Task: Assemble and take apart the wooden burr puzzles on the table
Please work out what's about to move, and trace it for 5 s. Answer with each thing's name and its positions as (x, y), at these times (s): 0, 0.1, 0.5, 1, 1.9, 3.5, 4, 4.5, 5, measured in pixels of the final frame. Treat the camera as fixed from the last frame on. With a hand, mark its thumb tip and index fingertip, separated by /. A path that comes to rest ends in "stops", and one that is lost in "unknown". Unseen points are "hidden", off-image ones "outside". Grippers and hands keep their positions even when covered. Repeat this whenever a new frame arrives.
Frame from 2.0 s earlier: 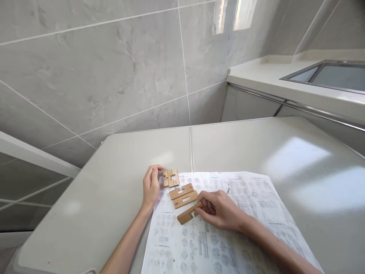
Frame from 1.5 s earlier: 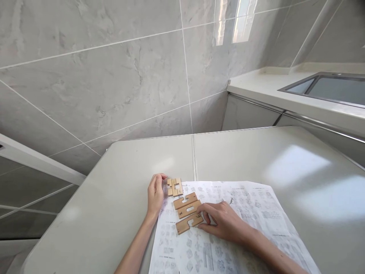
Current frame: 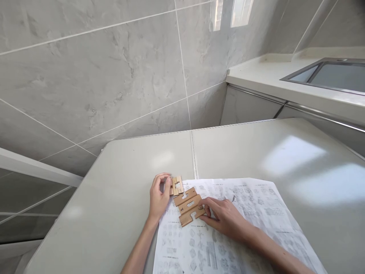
flat wooden puzzle piece with side notch: (192, 215) (192, 215) (192, 215) (188, 219) (185, 219) (180, 220) stops
flat wooden puzzle piece with center slot: (190, 204) (190, 204) (190, 204) (184, 208) (181, 207) stops
small light wooden stick burr puzzle: (176, 186) (176, 186) (176, 185) (175, 187) (175, 185) (208, 205) (238, 186) (235, 186) (234, 190)
left hand: (170, 178)/(171, 179) (169, 178)/(171, 179) (170, 178)/(171, 177) (169, 178)/(171, 178) (170, 178)/(172, 178) (216, 208)/(215, 186) (235, 196)/(223, 176) (212, 187)/(211, 183) (224, 193)/(216, 200)
right hand: (204, 214)/(201, 209) (204, 214)/(201, 209) (203, 215)/(196, 201) (198, 219)/(194, 205) (200, 214)/(199, 210) (211, 196)/(200, 190) (238, 175)/(226, 174) (236, 177)/(225, 173) (236, 181)/(222, 175)

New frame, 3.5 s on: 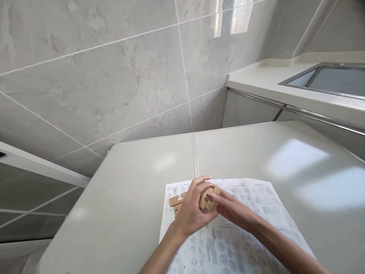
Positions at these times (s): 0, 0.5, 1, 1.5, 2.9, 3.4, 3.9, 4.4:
small light wooden stick burr puzzle: (208, 200) (234, 184) (232, 185) (230, 189) (231, 189) (225, 195) stops
left hand: (217, 204)/(215, 184) (234, 194)/(223, 176) (213, 186)/(212, 183) (224, 191)/(217, 198) (228, 197)/(217, 191) (235, 204)/(219, 181) (236, 204)/(221, 182) (238, 206)/(222, 183)
right hand: (211, 193)/(201, 188) (237, 175)/(226, 174) (236, 177)/(225, 173) (235, 180)/(223, 175) (237, 184)/(233, 190) (234, 187)/(227, 192) (235, 184)/(228, 189) (229, 193)/(229, 192)

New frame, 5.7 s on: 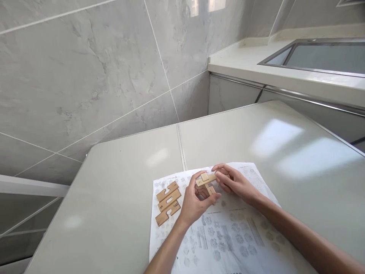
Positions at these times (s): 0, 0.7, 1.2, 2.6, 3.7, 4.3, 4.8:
small light wooden stick burr puzzle: (206, 183) (201, 180) (201, 180) (204, 182) (206, 184) (210, 187) (224, 160)
left hand: (222, 196)/(207, 174) (214, 188)/(200, 170) (215, 187)/(200, 171) (218, 190)/(202, 171) (221, 194)/(207, 172) (221, 198)/(211, 172) (213, 186)/(207, 172)
right hand: (216, 172)/(213, 174) (224, 162)/(218, 162) (222, 165)/(216, 174) (213, 182)/(209, 177) (215, 180)/(209, 174) (214, 181)/(225, 196) (223, 163)/(220, 169)

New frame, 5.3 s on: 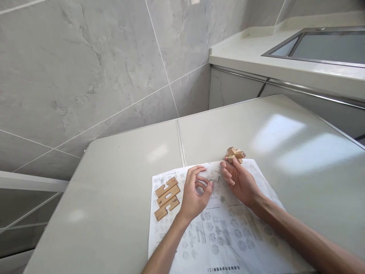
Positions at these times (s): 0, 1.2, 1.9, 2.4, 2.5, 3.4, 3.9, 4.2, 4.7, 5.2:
flat wooden puzzle piece with side notch: (167, 208) (167, 208) (167, 208) (181, 208) (182, 208) (184, 210) (183, 212) (185, 210) (190, 212) (190, 215)
flat wooden puzzle piece with center slot: (168, 196) hidden (169, 196) (182, 195) (183, 195) (185, 197) stops
flat wooden puzzle piece with side notch: (166, 187) hidden (167, 187) (180, 185) (181, 186) stops
left hand: (211, 182)/(208, 171) (185, 195)/(186, 185) (167, 212)/(156, 190) (181, 210)/(172, 188) (183, 211)/(174, 188) (186, 212)/(176, 190) (177, 195)/(174, 186) (181, 187)/(178, 188) (182, 196)/(178, 196) (181, 201)/(181, 204)
right hand: (231, 156)/(227, 160) (207, 181)/(210, 189) (203, 194)/(204, 201) (202, 193)/(204, 199) (203, 192)/(204, 198) (210, 171)/(210, 176) (193, 205)/(190, 202) (191, 208)/(189, 203) (197, 213)/(196, 206) (198, 216)/(197, 208)

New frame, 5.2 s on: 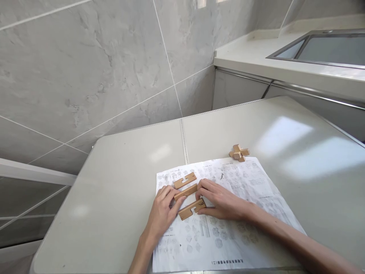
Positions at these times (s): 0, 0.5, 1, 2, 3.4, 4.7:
flat wooden puzzle piece with side notch: (192, 209) (191, 193) (193, 179) (196, 179) stops
flat wooden puzzle piece with center slot: (186, 193) (180, 170) (182, 170) (187, 171) stops
left hand: (183, 195)/(183, 199) (176, 174)/(182, 174) (180, 176)/(182, 170) (184, 181)/(186, 170) (182, 181)/(184, 175) (185, 182)/(188, 170)
right hand: (199, 211)/(199, 202) (198, 191)/(202, 196) (200, 183)/(206, 190) (201, 180)/(208, 188) (201, 184)/(208, 193) (201, 184)/(210, 193)

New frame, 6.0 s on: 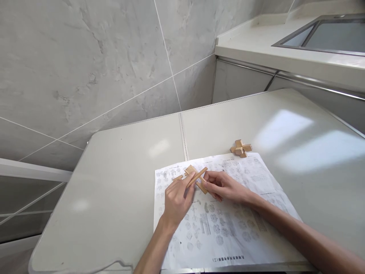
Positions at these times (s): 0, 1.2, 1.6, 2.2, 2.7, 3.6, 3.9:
flat wooden puzzle piece with side notch: (197, 179) (201, 169) (203, 168) (199, 174) (196, 185) (195, 189) (195, 188)
flat wooden puzzle piece with center slot: (197, 177) (201, 166) (202, 164) (197, 171) (197, 179) (197, 182) (196, 183)
flat wooden puzzle piece with side notch: (178, 179) (184, 178) (183, 177) (178, 178) (181, 186) (183, 193) (186, 195)
left hand: (192, 184)/(196, 172) (183, 178)/(178, 171) (186, 178)/(181, 180) (168, 174)/(180, 182) (172, 176)/(183, 180) (171, 183)/(177, 182) (172, 184)/(178, 184)
right hand: (200, 183)/(209, 193) (206, 173)/(215, 184) (206, 172)/(216, 182) (204, 178)/(213, 187) (201, 191)/(208, 198) (199, 198)/(203, 205) (200, 197)/(204, 204)

